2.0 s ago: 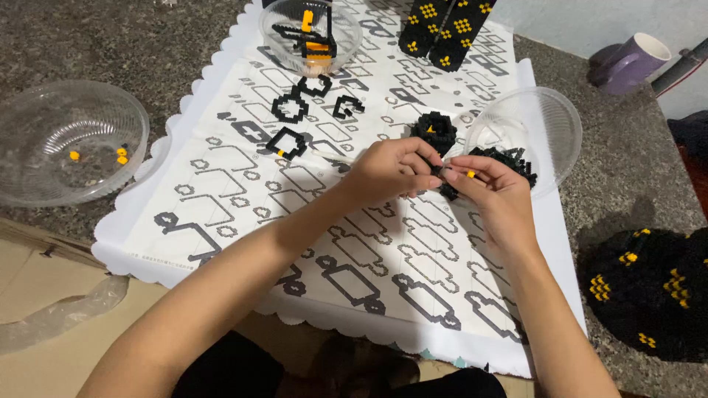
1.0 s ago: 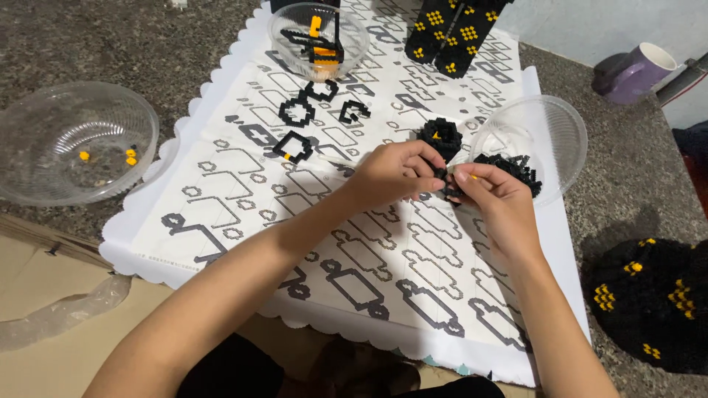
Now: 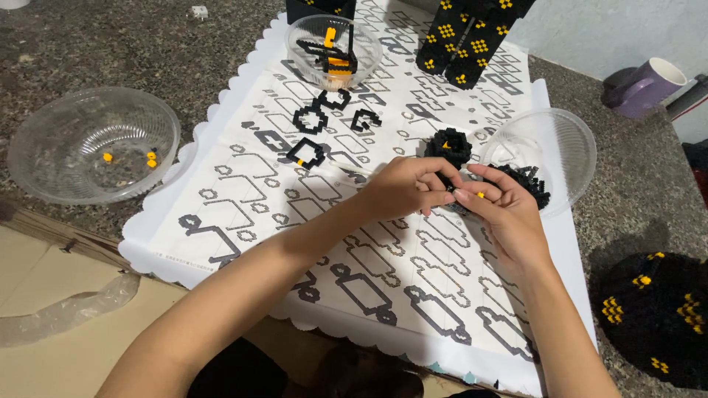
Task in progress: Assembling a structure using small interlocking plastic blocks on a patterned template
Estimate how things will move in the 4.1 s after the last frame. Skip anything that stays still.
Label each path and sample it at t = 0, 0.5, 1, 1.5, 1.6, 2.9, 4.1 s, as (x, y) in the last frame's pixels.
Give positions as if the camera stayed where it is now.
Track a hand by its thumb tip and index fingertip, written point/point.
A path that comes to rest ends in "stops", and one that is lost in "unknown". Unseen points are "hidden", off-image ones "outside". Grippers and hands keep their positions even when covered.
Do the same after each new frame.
small black and yellow block frame: (467, 195) (459, 193) (471, 180) (465, 181) stops
left hand: (447, 199)/(461, 184) (445, 192)/(453, 186) (448, 178)/(451, 169) (442, 177)/(443, 168) (437, 176)/(441, 168) (450, 181)/(451, 170) (446, 178)/(450, 170)
right hand: (456, 196)/(471, 168) (456, 198)/(472, 165) (454, 201)/(473, 158) (460, 191)/(466, 170) (459, 191)/(462, 170) (455, 200)/(455, 182) (458, 193)/(457, 184)

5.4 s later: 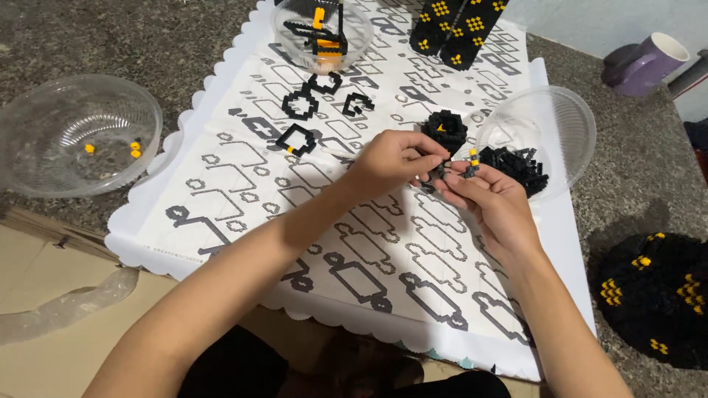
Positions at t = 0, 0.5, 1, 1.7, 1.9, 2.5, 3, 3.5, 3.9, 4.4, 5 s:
small black and yellow block frame: (458, 168) (460, 169) (462, 169) (461, 168) (463, 168) (463, 168) (460, 171) (434, 189) (437, 199) (441, 206) (434, 205)
small white plastic hammer: hidden hidden hidden hidden hidden hidden hidden (404, 172) (430, 183) (424, 207) (431, 191)
left hand: (439, 160)/(443, 153) (440, 164)/(444, 159) (439, 174)/(442, 167) (443, 168)/(446, 161) (442, 169)/(445, 161) (440, 171)/(443, 165) (439, 177)/(442, 168) (399, 175)/(398, 167) (425, 180)/(415, 185) (417, 200)/(418, 202) (426, 190)/(425, 191)
right hand: (450, 180)/(452, 169) (451, 179)/(453, 171) (448, 181)/(454, 172) (447, 177)/(453, 166) (449, 178)/(454, 167) (449, 179)/(454, 168) (445, 184)/(453, 170) (428, 211)/(437, 178) (437, 215)/(439, 187) (436, 223)/(441, 193) (436, 221)/(440, 193)

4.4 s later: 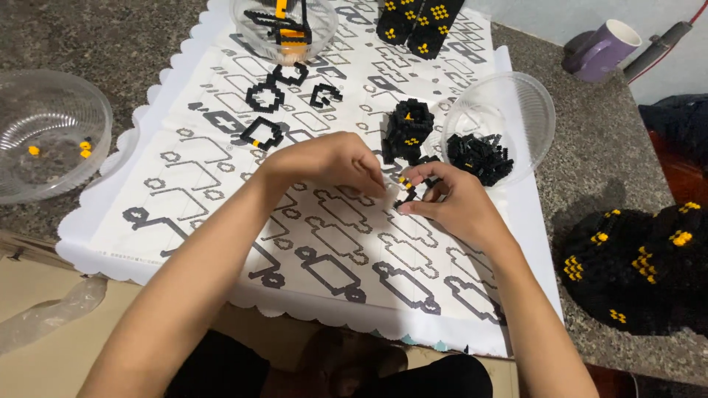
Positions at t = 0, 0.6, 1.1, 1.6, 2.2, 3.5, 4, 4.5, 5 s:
small black and yellow block frame: (408, 193) (399, 193) (397, 195) (397, 194) (399, 195) (399, 192) (404, 195) (407, 180) (428, 166)
small white plastic hammer: (391, 196) (397, 179) (400, 181) (402, 170) (400, 177) (401, 169) (392, 173) stops
left hand: (383, 189)/(385, 190) (391, 178)/(391, 179) (388, 179)/(392, 184) (396, 171)/(398, 168) (394, 178)/(393, 174) (401, 172)/(398, 169) (385, 165)/(385, 163) (400, 155)/(396, 164) (405, 157)/(405, 144)
right hand: (404, 211)/(408, 181) (403, 209)/(407, 181) (399, 209)/(404, 178) (402, 206)/(407, 178) (399, 211)/(405, 180) (401, 211)/(408, 177) (403, 216)/(409, 186) (416, 191)/(417, 174) (453, 161)/(457, 139)

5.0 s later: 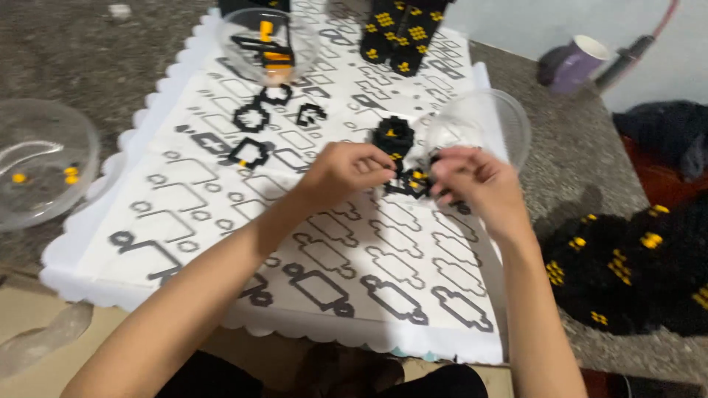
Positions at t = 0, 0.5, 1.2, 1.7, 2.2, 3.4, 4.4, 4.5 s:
left hand: (391, 173)/(391, 160) (395, 184)/(399, 174) (387, 167)/(389, 158) (386, 168)/(388, 158) (385, 167)/(388, 158) (386, 172)/(389, 162) (391, 172)/(391, 168) (392, 173)/(391, 170)
right hand: (437, 175)/(441, 154) (517, 151)/(528, 141) (485, 171)/(489, 157) (505, 171)/(494, 162) (499, 177)/(486, 162) (486, 173)/(483, 169) (502, 143)/(508, 151) (516, 140)/(520, 146)

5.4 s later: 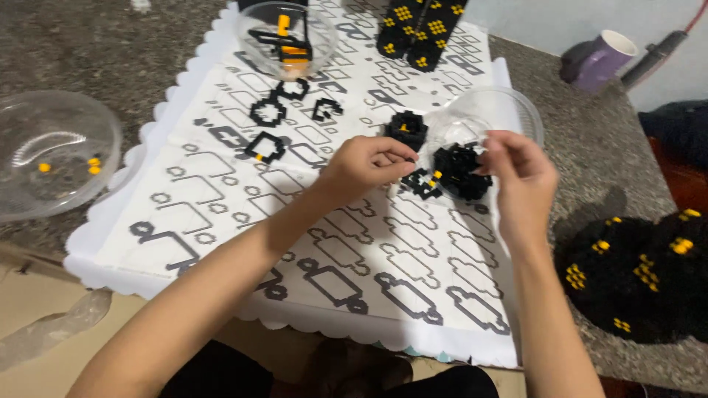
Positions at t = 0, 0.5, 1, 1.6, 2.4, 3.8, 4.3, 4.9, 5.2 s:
left hand: (410, 165)/(409, 153) (421, 175)/(422, 159) (420, 174)/(421, 162) (421, 173)/(421, 161) (420, 171)/(421, 162) (420, 175)/(422, 165) (421, 175)/(422, 164) (422, 181)/(422, 167) (423, 182)/(423, 169)
right hand: (490, 143)/(492, 134) (448, 156)/(452, 149) (439, 168)/(436, 158) (437, 169)/(438, 153) (435, 170)/(438, 153) (436, 170)/(438, 151) (436, 171)/(439, 149) (426, 173)/(437, 154) (423, 172)/(435, 155)

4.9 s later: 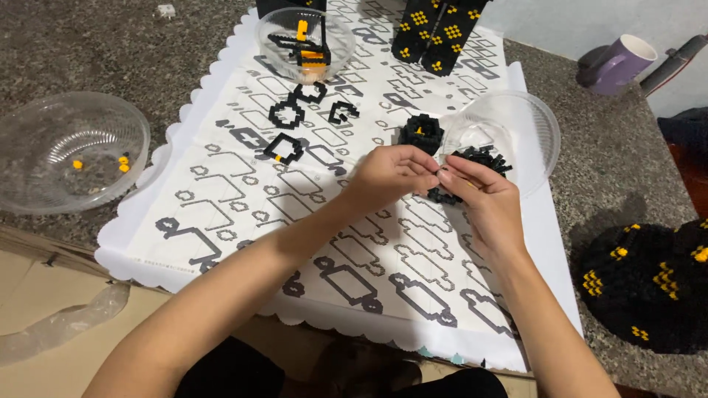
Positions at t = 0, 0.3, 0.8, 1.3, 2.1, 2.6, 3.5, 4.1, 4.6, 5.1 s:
small black and yellow block frame: (442, 196) (442, 196) (434, 204) (431, 213) (423, 211) (421, 212) (417, 219) stops
small white plastic hammer: hidden hidden (411, 185) (413, 181) (426, 175) (415, 195) (426, 188) (426, 189) (419, 198) (397, 184)
left hand: (437, 184)/(436, 170) (438, 185)/(438, 172) (411, 183)/(409, 175) (400, 178)/(398, 178) (413, 183)/(409, 184) (406, 196)/(406, 192) (416, 194)/(410, 196) (417, 197)/(410, 198) (407, 198)/(414, 201) (392, 181)/(388, 174)
right hand: (440, 177)/(451, 158) (438, 175)/(450, 159) (433, 194)/(436, 178) (427, 231)/(422, 193) (414, 230)/(418, 192) (419, 230)/(417, 191) (415, 237)/(415, 196) (415, 235)/(416, 194) (415, 236)/(415, 190) (421, 223)/(417, 186)

